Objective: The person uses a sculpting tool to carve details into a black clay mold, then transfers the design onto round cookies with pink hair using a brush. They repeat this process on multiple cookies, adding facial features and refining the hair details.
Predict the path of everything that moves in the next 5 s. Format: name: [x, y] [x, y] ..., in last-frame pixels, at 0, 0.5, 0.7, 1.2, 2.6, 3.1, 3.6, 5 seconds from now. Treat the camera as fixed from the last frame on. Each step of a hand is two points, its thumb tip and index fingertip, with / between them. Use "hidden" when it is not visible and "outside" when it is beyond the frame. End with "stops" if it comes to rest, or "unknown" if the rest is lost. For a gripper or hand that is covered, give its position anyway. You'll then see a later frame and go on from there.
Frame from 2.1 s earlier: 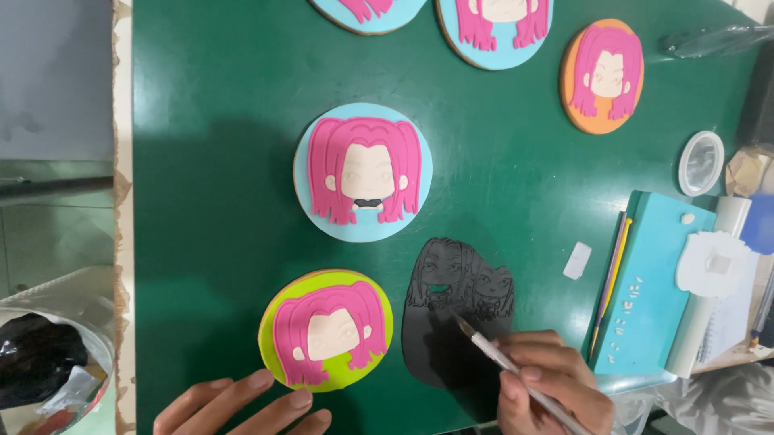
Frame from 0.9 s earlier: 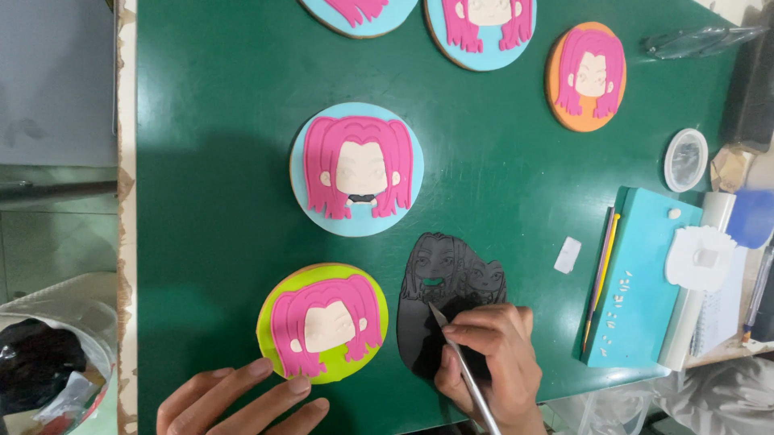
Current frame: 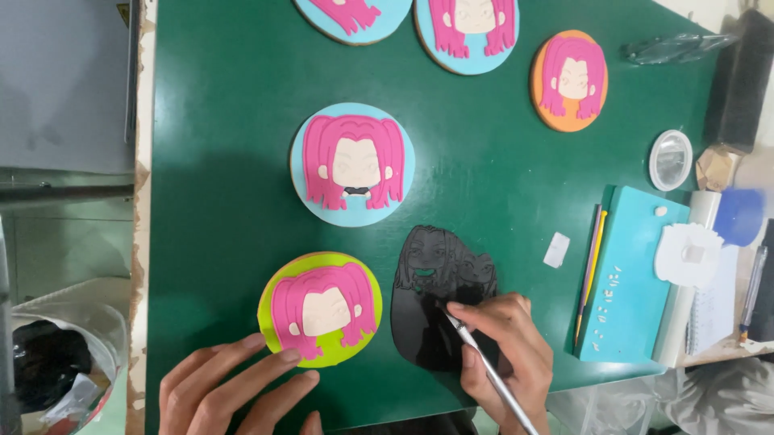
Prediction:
silver craft knife: [489, 369] [696, 405] [697, 420] [699, 427] [701, 424] [542, 300] [525, 294] [488, 389]
left hand: [315, 408]/[319, 373] [313, 398]/[312, 366] [300, 387]/[288, 359] [291, 377]/[288, 351] [298, 384]/[290, 362] [317, 407]/[315, 378] [308, 404]/[312, 376] [306, 405]/[305, 379]
right hand: [468, 346]/[458, 309] [666, 369]/[653, 345] [660, 383]/[645, 363] [660, 393]/[638, 367] [648, 389]/[660, 369] [492, 305]/[480, 293] [471, 302]/[479, 287] [451, 353]/[459, 336]

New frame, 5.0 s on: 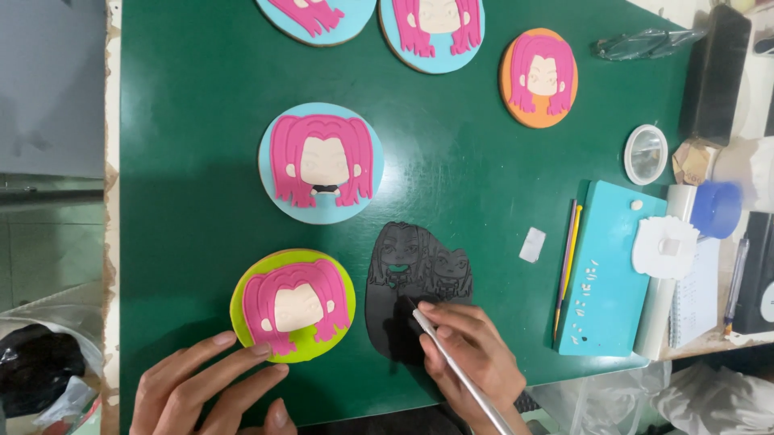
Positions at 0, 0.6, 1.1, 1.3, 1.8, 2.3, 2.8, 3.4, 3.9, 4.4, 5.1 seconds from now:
silver craft knife: [461, 373] [458, 371] [470, 367] [477, 366] [494, 357] [500, 324] [499, 318] [495, 268] [495, 261] [522, 279] [471, 352]
right hand: [427, 340]/[433, 323] [424, 334]/[431, 327] [431, 335]/[435, 331] [434, 333]/[437, 331] [445, 326]/[456, 319] [455, 310]/[462, 305] [453, 307]/[459, 301] [457, 279]/[461, 265] [459, 274]/[468, 261] [467, 285]/[485, 279] [434, 316]/[436, 307]

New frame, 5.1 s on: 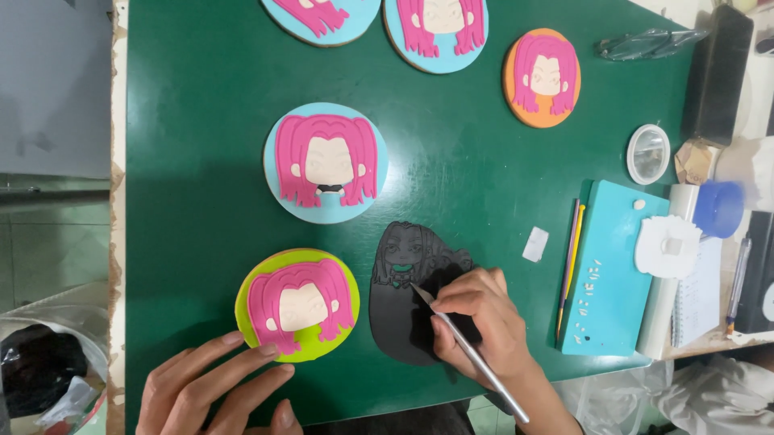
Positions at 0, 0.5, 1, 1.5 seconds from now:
silver craft knife: [470, 354] [471, 352] [470, 353] [495, 377]
left hand: [286, 393]/[289, 365] [291, 394]/[290, 366] [288, 394]/[291, 367] [271, 381]/[271, 352]
right hand: [433, 318]/[436, 309] [434, 318]/[436, 309] [429, 317]/[416, 286] [453, 339]/[436, 305]

